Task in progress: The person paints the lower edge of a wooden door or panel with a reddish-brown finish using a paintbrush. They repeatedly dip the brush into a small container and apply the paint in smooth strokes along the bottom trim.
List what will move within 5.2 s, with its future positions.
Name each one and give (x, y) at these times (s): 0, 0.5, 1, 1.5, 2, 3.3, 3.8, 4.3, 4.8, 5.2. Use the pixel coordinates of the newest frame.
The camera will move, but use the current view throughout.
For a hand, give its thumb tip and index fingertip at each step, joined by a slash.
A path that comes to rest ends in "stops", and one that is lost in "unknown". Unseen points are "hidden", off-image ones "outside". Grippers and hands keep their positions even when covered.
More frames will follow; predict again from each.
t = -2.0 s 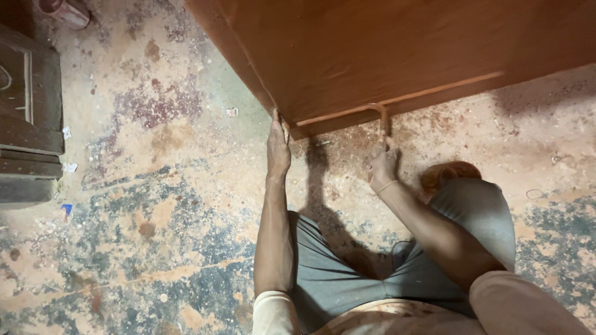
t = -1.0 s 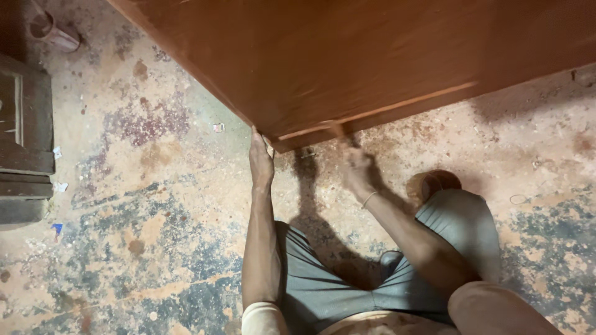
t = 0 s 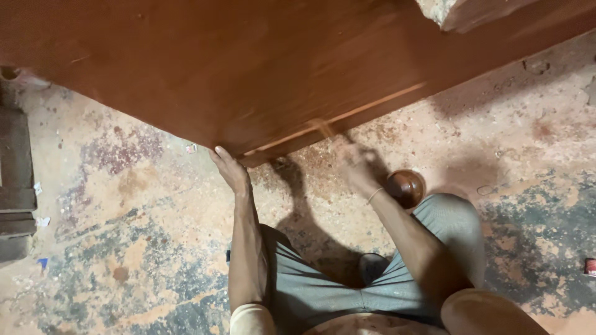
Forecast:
wide paintbrush: (329, 133) (305, 153) (342, 117) (387, 101) (433, 83) (405, 90) (344, 117) (311, 124) (273, 146) (276, 154)
left hand: (217, 148)/(209, 143) (220, 149)/(207, 144) (218, 149)/(206, 145) (215, 148)/(205, 144) (219, 148)/(207, 144) (224, 149)/(209, 142) (224, 149)/(211, 141) (223, 150)/(218, 137) (225, 152)/(224, 139) (226, 153)/(225, 137)
right hand: (345, 158)/(343, 159) (332, 171)/(329, 159) (355, 142)/(357, 136) (384, 130)/(383, 125) (418, 115)/(424, 101) (382, 127)/(387, 110) (344, 150)/(349, 139) (318, 160)/(320, 145) (291, 175)/(289, 160) (298, 186)/(287, 155)

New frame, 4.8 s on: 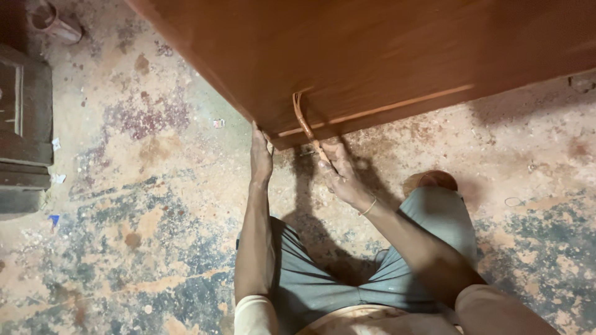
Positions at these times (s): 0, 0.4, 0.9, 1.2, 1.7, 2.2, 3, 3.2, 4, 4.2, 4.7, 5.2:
wide paintbrush: (307, 130) (310, 139) (308, 119) (300, 135) (289, 139) (279, 127) (317, 147) (320, 142) (320, 145) (301, 153) (290, 164) (346, 143)
left hand: (257, 130)/(255, 117) (258, 132)/(257, 115) (257, 132)/(259, 117) (255, 132)/(258, 118) (254, 134)/(259, 120) (252, 135)/(257, 121) (254, 134)/(258, 120) (255, 133)/(259, 119) (262, 133)/(256, 118) (258, 133)/(255, 117) (260, 133)/(257, 118) (262, 133)/(265, 123)
right hand: (321, 163)/(322, 147) (327, 175)/(322, 142) (326, 170)/(319, 143) (315, 175)/(312, 148) (312, 183)/(297, 148) (305, 174)/(295, 145) (321, 176)/(319, 161) (325, 167)/(321, 165) (318, 173)/(321, 178) (313, 172)/(309, 172) (315, 189)/(302, 179) (346, 156)/(345, 168)

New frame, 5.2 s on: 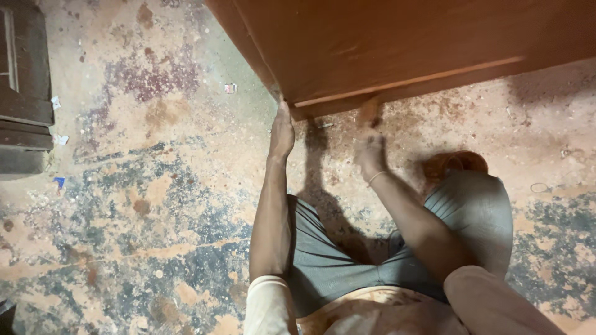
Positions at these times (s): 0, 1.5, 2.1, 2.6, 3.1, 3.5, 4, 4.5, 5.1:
wide paintbrush: (369, 116) (362, 106) (366, 101) (415, 87) (326, 111) (338, 80) (307, 67) (307, 117) (296, 111)
left hand: (281, 102)/(284, 91) (281, 99)/(288, 99) (274, 101)/(279, 93) (318, 118)/(306, 108) (343, 137)/(345, 130) (341, 106)/(349, 106) (313, 124)/(329, 122) (309, 128)/(318, 139) (300, 134)/(300, 122)
right hand: (368, 131)/(366, 144) (361, 139)/(363, 128) (364, 136)/(367, 130) (395, 125)/(396, 115) (430, 36)/(431, 2) outside outside outside outside

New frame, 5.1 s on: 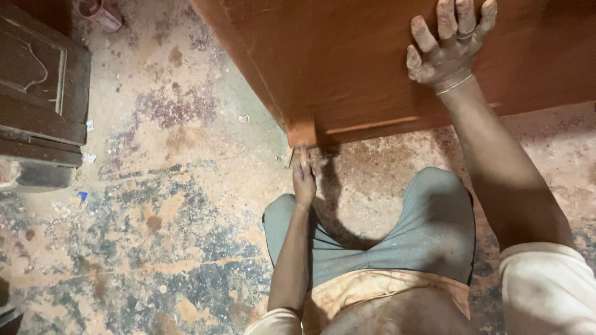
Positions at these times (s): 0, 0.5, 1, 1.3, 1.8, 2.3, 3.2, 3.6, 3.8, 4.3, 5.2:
wide paintbrush: (302, 138) (323, 140) (330, 108) (351, 138) (364, 79) (375, 94) (316, 93) (320, 144) (311, 133) (299, 121) (340, 132)
left hand: (305, 159)/(305, 148) (324, 160)/(322, 145) (333, 141)/(329, 124) (354, 159)/(355, 150) (363, 127)/(359, 105) (371, 148)/(366, 121) (323, 159)/(309, 127) (322, 167)/(316, 153) (315, 159)/(309, 143) (304, 153)/(296, 139) (342, 160)/(333, 145)

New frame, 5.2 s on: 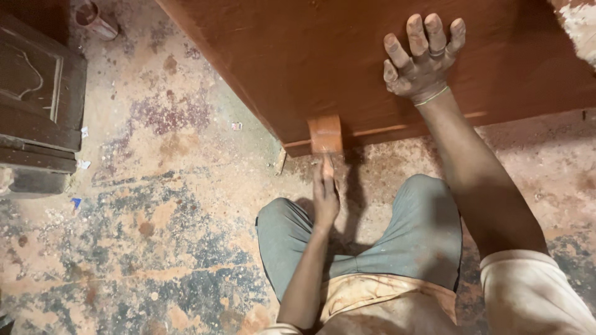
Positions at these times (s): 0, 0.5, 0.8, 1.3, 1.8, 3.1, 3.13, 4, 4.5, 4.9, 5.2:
wide paintbrush: (326, 142) (336, 104) (342, 98) (374, 135) (352, 129) (410, 103) (384, 105) (313, 122) (319, 145) (326, 78) (311, 118)
left hand: (328, 170)/(320, 155) (332, 171)/(322, 137) (336, 157)/(327, 131) (326, 163)/(324, 149) (282, 146)/(267, 132) (284, 144)/(268, 131) (284, 144)/(268, 131) (260, 123)/(230, 93) (246, 128)/(225, 90) (242, 128)/(224, 90) (259, 127)/(227, 96)
right hand: (393, 63)/(390, 30) (392, 59)/(390, 27) (378, 125)/(371, 102) (380, 155)/(378, 150) (367, 150)/(357, 160) (404, 132)/(390, 132) (385, 139)/(375, 137) (344, 149)/(336, 145) (337, 175)/(326, 157) (345, 166)/(353, 116) (325, 154)/(317, 130)

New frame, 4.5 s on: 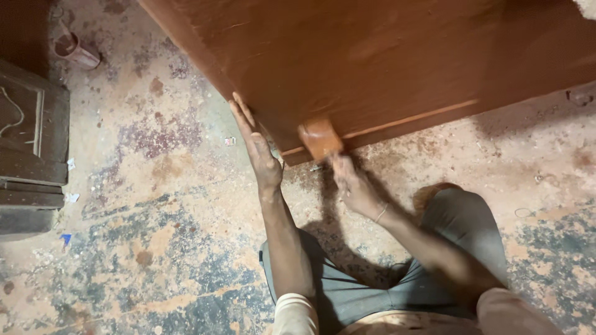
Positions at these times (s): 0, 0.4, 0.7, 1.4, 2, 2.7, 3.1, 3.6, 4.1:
wide paintbrush: (324, 146) (335, 73) (316, 119) (342, 147) (353, 145) (386, 137) (444, 59) (457, 73) (444, 113)
left hand: (257, 134)/(230, 100) (253, 134)/(229, 100) (271, 130)/(235, 104) (443, 281)/(452, 253) (277, 127)/(249, 116) (284, 129)/(253, 118) (282, 128)/(249, 118) (277, 127)/(247, 119) (283, 125)/(250, 117)
right hand: (345, 174)/(332, 157) (363, 157)/(366, 107) (334, 153)/(324, 130) (363, 186)/(359, 158) (359, 171)/(360, 152) (396, 168)/(395, 145) (441, 133)/(456, 99) (484, 107)/(465, 101) (461, 133)/(451, 124)

